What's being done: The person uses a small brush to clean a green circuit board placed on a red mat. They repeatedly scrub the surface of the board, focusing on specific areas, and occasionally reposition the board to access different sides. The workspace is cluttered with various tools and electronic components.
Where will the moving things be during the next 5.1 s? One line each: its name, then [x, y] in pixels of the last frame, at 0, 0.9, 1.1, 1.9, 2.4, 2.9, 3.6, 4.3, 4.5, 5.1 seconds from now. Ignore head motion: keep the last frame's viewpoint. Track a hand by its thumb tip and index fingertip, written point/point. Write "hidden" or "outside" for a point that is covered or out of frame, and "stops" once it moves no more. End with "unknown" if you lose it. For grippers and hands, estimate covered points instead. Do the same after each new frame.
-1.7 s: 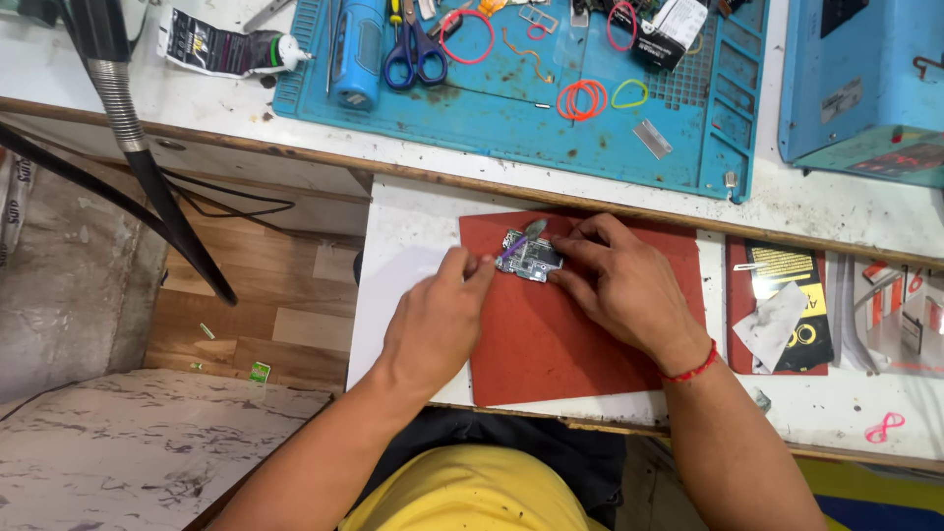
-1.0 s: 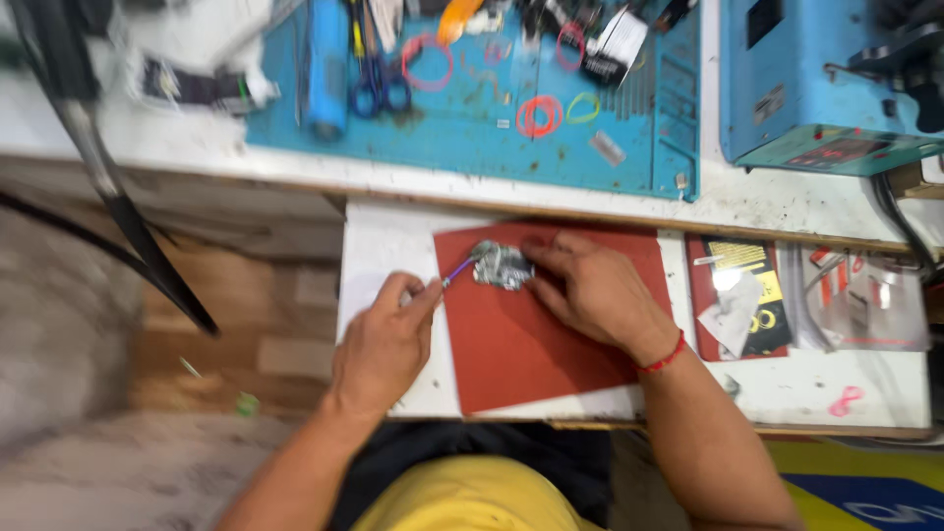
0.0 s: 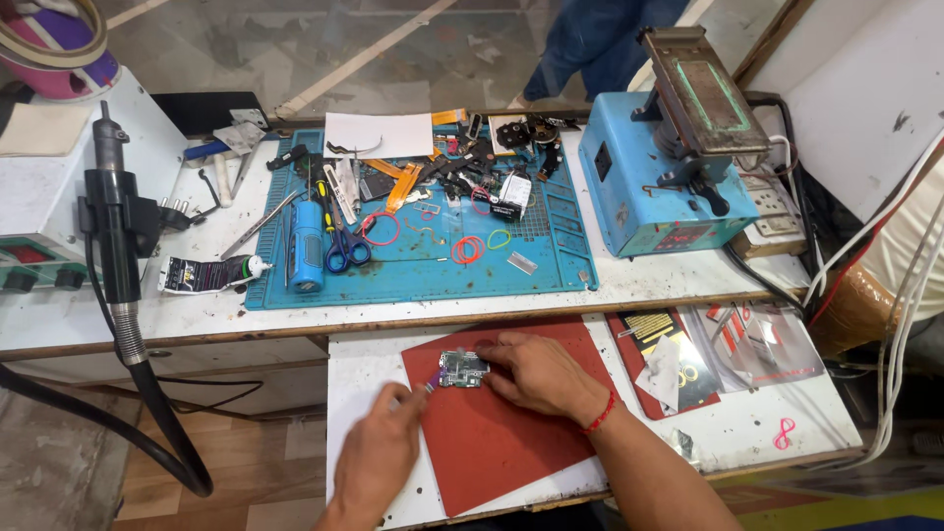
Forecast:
purple toothbrush: [438, 382] [456, 404] [448, 401] [417, 391] [419, 392] [427, 400] [421, 397] [436, 414] [432, 407] [396, 391]
small green circuit board: [463, 369] [461, 376] [457, 376] [448, 386] stops
left hand: [422, 413]/[428, 394] [426, 435]/[436, 417] [424, 432]/[430, 415] [399, 437]/[413, 420] [397, 435]/[410, 413] [400, 432]/[413, 411] [400, 439]/[408, 418] [404, 449]/[418, 421] [406, 445]/[416, 421] [418, 427]/[426, 412]
right hand: [489, 381]/[479, 351] [488, 385]/[476, 359] [487, 386]/[475, 359] [477, 395]/[465, 367] [479, 391]/[466, 364] [480, 395]/[468, 366] [483, 396]/[468, 366] [477, 395]/[464, 367] [477, 394]/[464, 366] [475, 403]/[461, 364]

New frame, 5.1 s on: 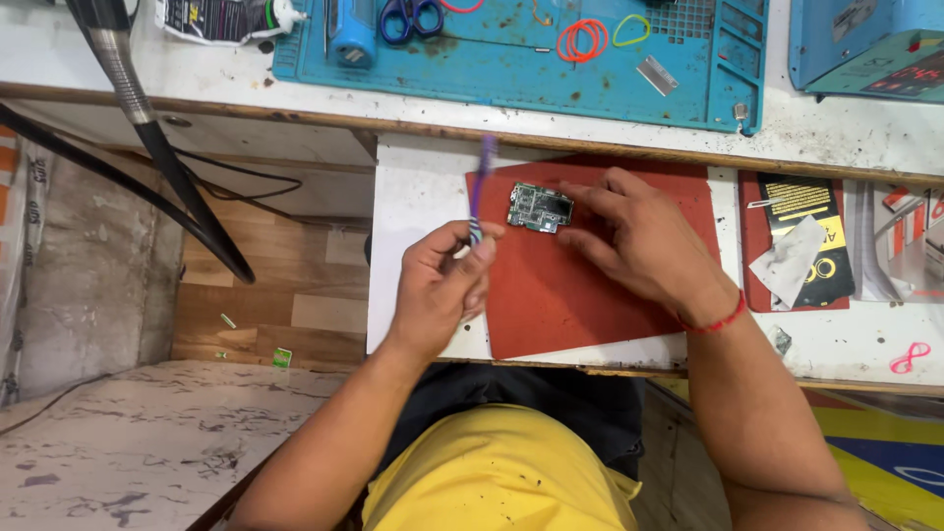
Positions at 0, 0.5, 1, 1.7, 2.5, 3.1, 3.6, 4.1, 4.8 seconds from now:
purple toothbrush: [476, 204] [563, 257] [560, 238] [570, 221] [556, 212] [533, 221] [539, 218] [545, 207] [552, 198]
small green circuit board: [540, 208] [537, 192] [531, 208] [543, 202] [538, 200] [536, 191] [522, 200] stops
left hand: [497, 251]/[507, 236] [543, 277]/[539, 213] [533, 254]/[525, 157] [530, 241]/[531, 172] [526, 240]/[513, 170] [521, 230]/[517, 171] [514, 240]/[504, 179] stops
right hand: [568, 239]/[561, 188] [568, 304]/[560, 281] [614, 307]/[581, 255] [605, 270]/[590, 230] [595, 269]/[566, 212] [578, 275]/[545, 224] [586, 270]/[548, 218] [589, 256]/[560, 206] [592, 247]/[565, 201]

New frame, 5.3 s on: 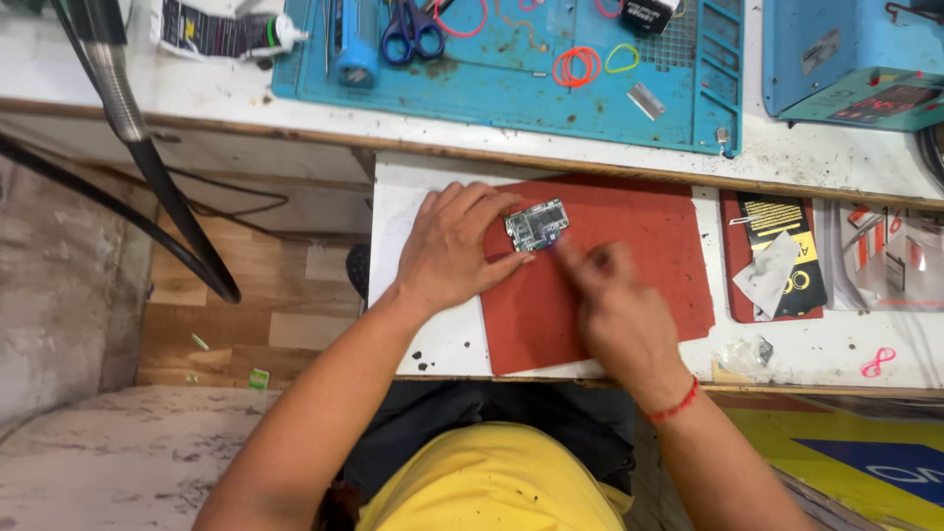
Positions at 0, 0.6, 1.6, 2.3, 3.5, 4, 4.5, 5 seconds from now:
purple toothbrush: [553, 237] [563, 228] [536, 249] [537, 252] [571, 217] [566, 227] [546, 235] [536, 242]
right hand: [598, 293]/[564, 245] [604, 273]/[576, 229] [590, 303]/[546, 256] [588, 303]/[546, 258] [610, 264]/[583, 221] [608, 275]/[576, 231] [591, 283]/[555, 239] [588, 286]/[544, 249]

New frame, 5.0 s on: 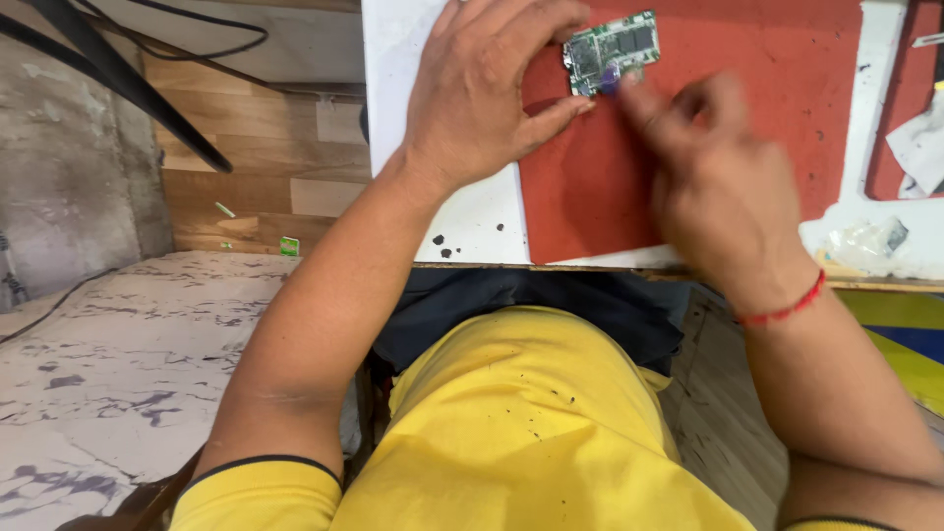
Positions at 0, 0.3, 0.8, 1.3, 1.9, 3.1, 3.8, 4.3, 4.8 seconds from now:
purple toothbrush: [612, 78] [598, 93] [631, 70] [662, 37] [632, 84] [625, 79] [641, 80] [627, 98] [605, 95]
small green circuit board: [611, 53] [614, 50] [614, 49] [612, 53] [615, 43] [632, 37] [637, 44] [634, 45] [626, 49]
left hand: [576, 105]/[580, 16] [577, 102]/[580, 13] [589, 103]/[583, 13] [582, 103]/[583, 16] [577, 99]/[582, 8] [597, 93]/outside [600, 97]/[603, 6] [600, 100]/[599, 14] [590, 105]/[595, 17]
right hand: [681, 147]/[623, 89] [672, 157]/[617, 98] [695, 139]/[644, 73] [715, 106]/[686, 38] [688, 159]/[641, 86] [691, 144]/[640, 78] [698, 167]/[649, 79] [686, 182]/[645, 103] [667, 175]/[623, 108]

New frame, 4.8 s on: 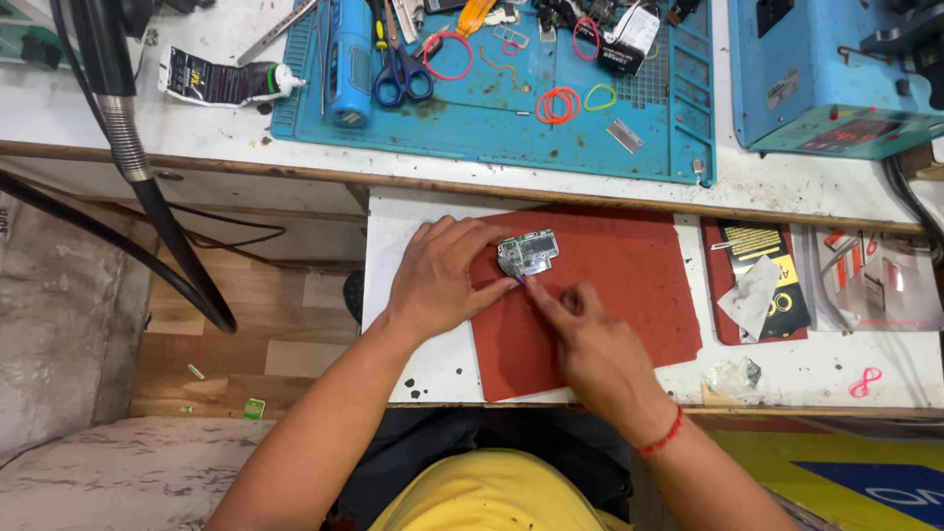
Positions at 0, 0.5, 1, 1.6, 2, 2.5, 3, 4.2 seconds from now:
purple toothbrush: [521, 276] [525, 274] [530, 286] [545, 262] [523, 276] [529, 269] stops
right hand: [570, 328]/[534, 284] [578, 319]/[537, 277] [583, 335]/[540, 283] [579, 306]/[552, 264] [567, 326]/[536, 272] [568, 317]/[537, 265] [575, 316]/[544, 263] [570, 325]/[535, 275]

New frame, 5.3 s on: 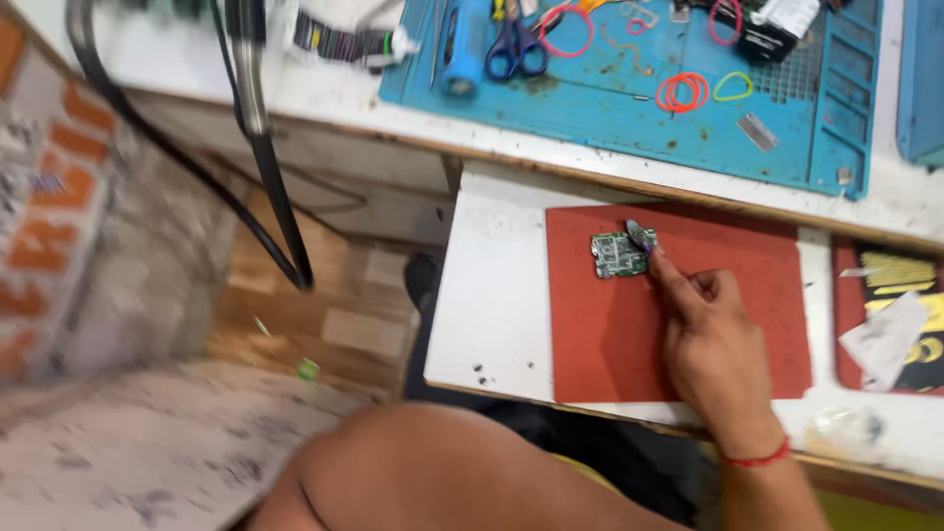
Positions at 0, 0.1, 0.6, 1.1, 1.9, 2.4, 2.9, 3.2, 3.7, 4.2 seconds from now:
purple toothbrush: [647, 245] [646, 240] [636, 240] [660, 241] [610, 265] [637, 240] [652, 239] [638, 241] [605, 254] [623, 256]
small green circuit board: [622, 254] [622, 254] [622, 254] [629, 247] [616, 240] stops
left hand: [650, 327]/[631, 260] [724, 425]/[720, 337] [693, 376]/[702, 319] [611, 279]/[601, 231] [599, 273]/[586, 224] [598, 272]/[584, 226] [602, 269]/[589, 222] [599, 270]/[588, 224] [601, 265]/[586, 214] [596, 271]/[585, 226]
right hand: [672, 297]/[651, 253] [672, 289]/[652, 247] [655, 305]/[648, 265] [682, 308]/[656, 257] [667, 314]/[630, 263] [686, 286]/[655, 237] [683, 302]/[654, 251] [672, 307]/[644, 255] [671, 302]/[628, 252] [681, 292]/[642, 247]

